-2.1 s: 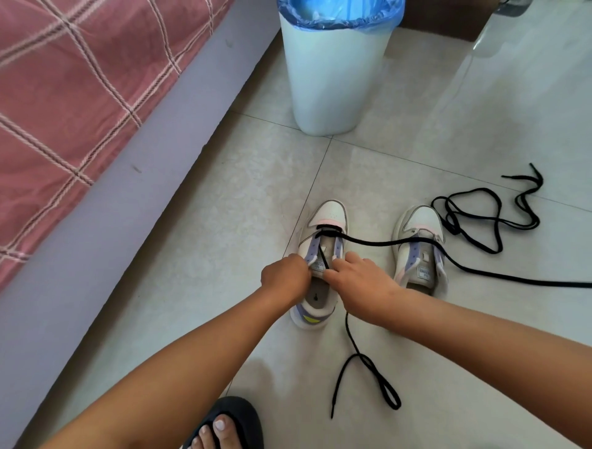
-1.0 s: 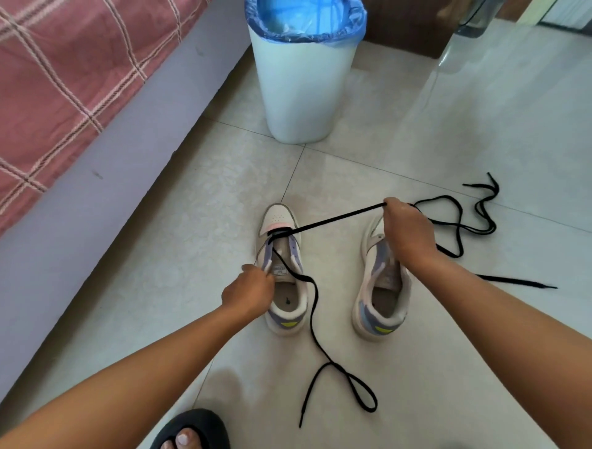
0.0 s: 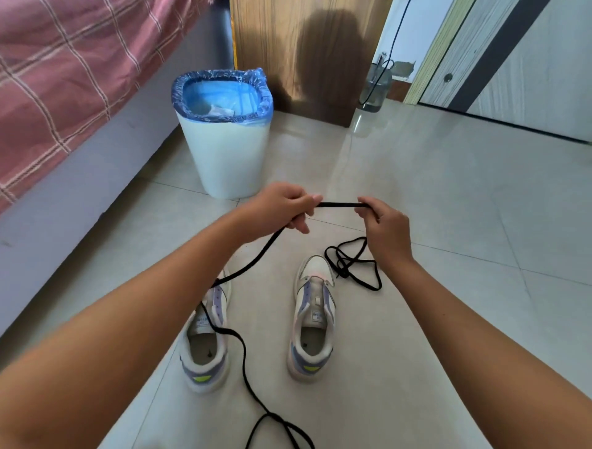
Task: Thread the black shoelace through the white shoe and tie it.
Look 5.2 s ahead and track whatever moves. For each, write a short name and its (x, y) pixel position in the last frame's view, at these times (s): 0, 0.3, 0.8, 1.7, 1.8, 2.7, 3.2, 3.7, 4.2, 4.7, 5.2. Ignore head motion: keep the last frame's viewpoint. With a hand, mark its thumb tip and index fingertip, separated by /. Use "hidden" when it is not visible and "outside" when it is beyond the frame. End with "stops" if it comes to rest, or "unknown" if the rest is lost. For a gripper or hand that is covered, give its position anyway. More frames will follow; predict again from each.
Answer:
white sneaker: (206, 329) (206, 329) (206, 329) (192, 319) (192, 320) (192, 324) (193, 325) (198, 329) stops
black shoelace: (264, 251) (218, 223) (211, 254) (216, 282) (215, 282) (223, 281) (213, 286) (216, 293) (224, 289) (222, 291) (220, 291)
left hand: (321, 197)/(312, 215) (243, 175)/(234, 195) (236, 162)/(234, 179) (204, 292)/(207, 295) (207, 296)/(214, 294) (208, 288)/(210, 292) (174, 307)/(179, 311) (124, 360)/(119, 361) (213, 300)/(206, 296) (210, 301)/(204, 297) (208, 301)/(201, 298)
right hand: (362, 209)/(357, 200) (359, 224)/(352, 227) (364, 247)/(353, 255) (224, 286)/(229, 284) (222, 286)/(230, 284) (213, 298)/(234, 292) (227, 295)/(236, 293) (231, 297)/(236, 300) (244, 268)/(247, 264) (275, 246)/(272, 246) (294, 249)/(295, 246)

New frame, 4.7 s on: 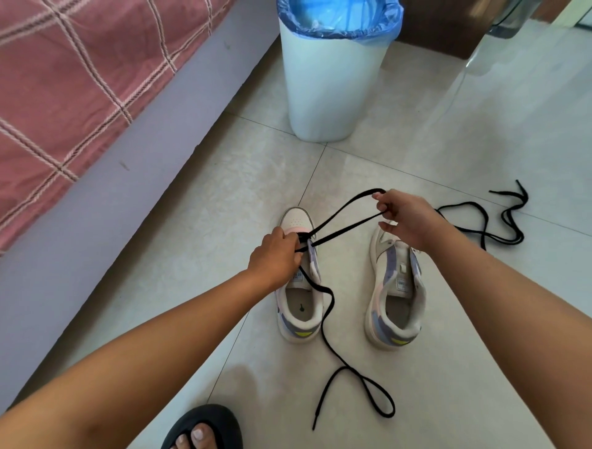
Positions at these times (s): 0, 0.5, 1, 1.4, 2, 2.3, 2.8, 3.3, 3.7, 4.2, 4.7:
white sneaker: (302, 278) (299, 280) (297, 278) (304, 283) (313, 278) stops
black shoelace: (311, 241) (308, 240) (303, 243) (302, 249) (316, 247) (320, 246) (322, 248) (315, 251) (314, 251) (303, 250) (317, 245)
left hand: (298, 249)/(290, 243) (296, 248)/(288, 245) (290, 244)/(288, 257) (268, 264)/(271, 277) (209, 296)/(205, 302) (313, 245)/(298, 247) (309, 255)/(295, 267) (270, 269)/(254, 282) (261, 265)/(254, 280) (249, 236)/(248, 252) (205, 254)/(209, 269)
right hand: (375, 200)/(371, 200) (395, 206)/(398, 203) (340, 240)/(360, 234) (323, 271)/(337, 259) (330, 254)/(344, 251) (350, 235)/(347, 239) (331, 253)/(346, 249) (327, 251)/(336, 246) (328, 250)/(328, 249) (297, 253)/(298, 231) (359, 206)/(349, 210)

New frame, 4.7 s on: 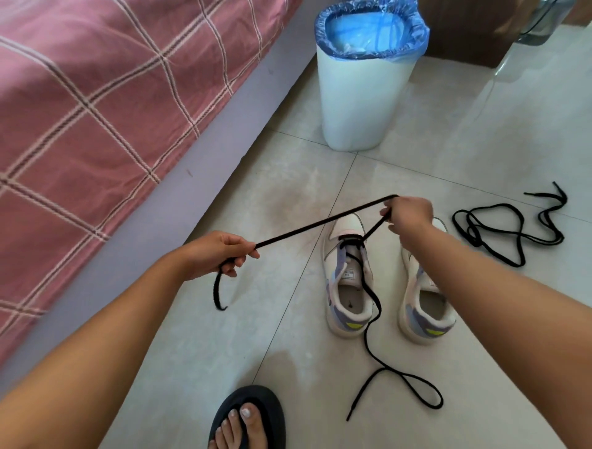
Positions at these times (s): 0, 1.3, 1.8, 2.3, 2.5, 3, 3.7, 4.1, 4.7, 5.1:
white sneaker: (349, 276) (349, 275) (349, 275) (349, 277) (349, 276) (345, 274) (336, 268) (333, 267) (337, 267) (338, 268)
black shoelace: (352, 241) (348, 244) (350, 243) (349, 243) (347, 244) (342, 245) (339, 242) (337, 242) (339, 242) (340, 247)
left hand: (254, 247)/(257, 260) (334, 249)/(330, 250) (337, 247)/(334, 246) (341, 253)/(340, 251) (340, 251)/(338, 256) (333, 277)/(320, 278) (334, 269)/(313, 261) (329, 273)/(315, 273) (324, 275)/(312, 274) (322, 277)/(313, 274)
right hand: (392, 206)/(382, 209) (353, 256)/(350, 255) (351, 255)/(348, 252) (347, 256)/(345, 254) (347, 253)/(345, 254) (364, 264)/(351, 254) (349, 277)/(352, 272) (339, 260)/(347, 255) (353, 311)/(348, 302) (374, 392)/(378, 390)

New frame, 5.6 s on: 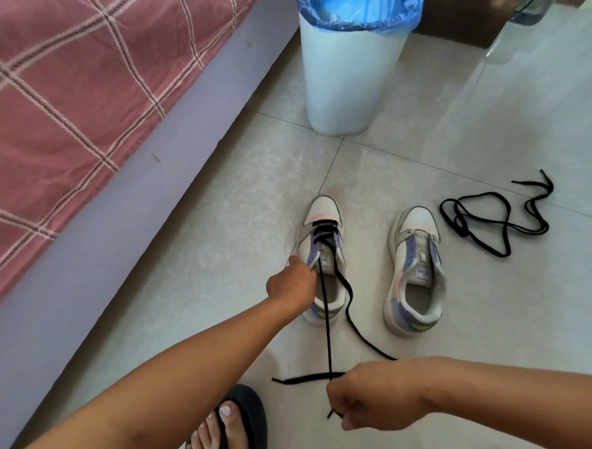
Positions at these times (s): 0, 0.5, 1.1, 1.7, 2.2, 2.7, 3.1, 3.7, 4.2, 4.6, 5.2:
white sneaker: (323, 261) (319, 262) (294, 261) (283, 258) (282, 260) (280, 261) (281, 262) (284, 268) (289, 267) (295, 268) (298, 265)
black shoelace: (325, 238) (321, 239) (300, 238) (287, 232) (282, 236) (292, 237) (292, 235) (277, 238) (279, 237) (287, 238) (317, 206)
left hand: (310, 265)/(294, 266) (304, 266)/(291, 269) (273, 261)/(259, 268) (266, 263)/(256, 273) (274, 239)/(272, 225) (276, 229)/(283, 231) (279, 231)/(283, 232) (269, 231)/(267, 232) (272, 246)/(267, 246) (277, 243)/(274, 238) (311, 201)/(317, 210)
right hand: (336, 414)/(346, 410) (331, 276)/(344, 278) (376, 233)/(380, 238) (393, 227)/(391, 226) (391, 313)/(375, 316) (400, 234)/(398, 247) (408, 218)/(405, 225) (341, 212)/(339, 205) (283, 245)/(294, 242) (287, 235)/(303, 247) (333, 192)/(336, 185)

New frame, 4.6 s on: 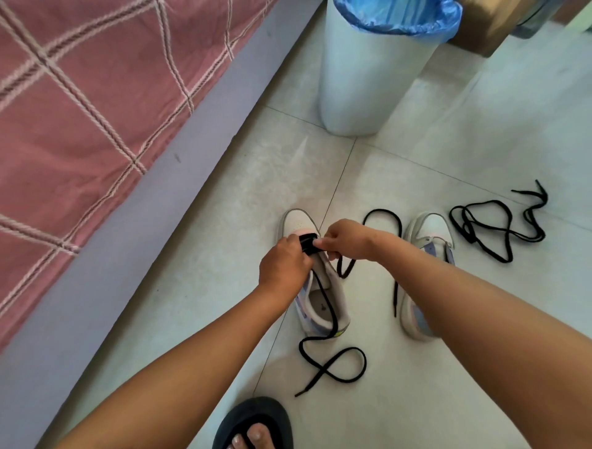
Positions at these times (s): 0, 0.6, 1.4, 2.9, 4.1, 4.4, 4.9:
white sneaker: (316, 274) (319, 271) (319, 271) (308, 257) (331, 243) (320, 248) (328, 260)
black shoelace: (311, 244) (349, 214) (342, 237) (305, 225) (342, 216) (342, 221) (341, 230)
left hand: (300, 249)/(295, 244) (346, 210)/(348, 218) (302, 170)/(306, 191) (302, 238)/(304, 234) (331, 224)/(332, 229) (309, 213)/(312, 219) (325, 238)/(323, 230)
right hand: (312, 242)/(330, 255) (365, 200)/(367, 192) (497, 157)/(485, 151) (314, 227)/(324, 217) (340, 244)/(356, 238) (337, 250)/(353, 249) (341, 258)/(356, 252)

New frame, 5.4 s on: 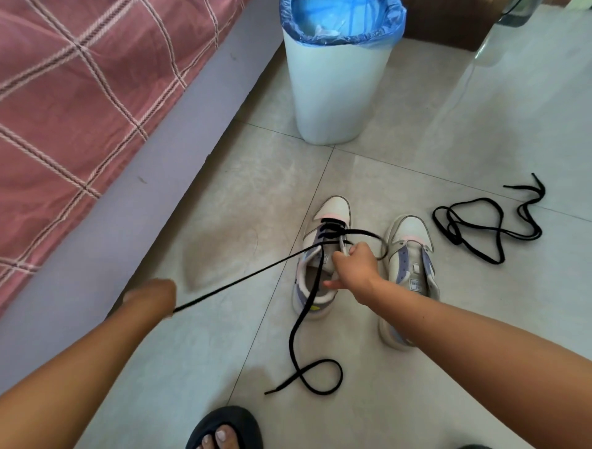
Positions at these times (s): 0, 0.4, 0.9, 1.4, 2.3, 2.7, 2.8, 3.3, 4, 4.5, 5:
left hand: (166, 311)/(159, 309) (245, 277)/(233, 282) (315, 242)/(309, 233) (314, 235)/(298, 246) (315, 240)/(293, 251) (312, 233)/(299, 244) (311, 228)/(301, 238) (317, 233)/(317, 231) (311, 228)/(315, 228) (316, 227)/(320, 226) (313, 229)/(318, 224)
right hand: (336, 256)/(344, 254) (348, 249)/(350, 259) (369, 224)/(370, 225) (353, 260)/(350, 254) (343, 246)/(341, 229) (336, 233)/(339, 236) (337, 234)/(340, 243) (336, 231)/(337, 242) (343, 235)/(341, 234) (349, 235)/(344, 232) (339, 241)/(339, 241)

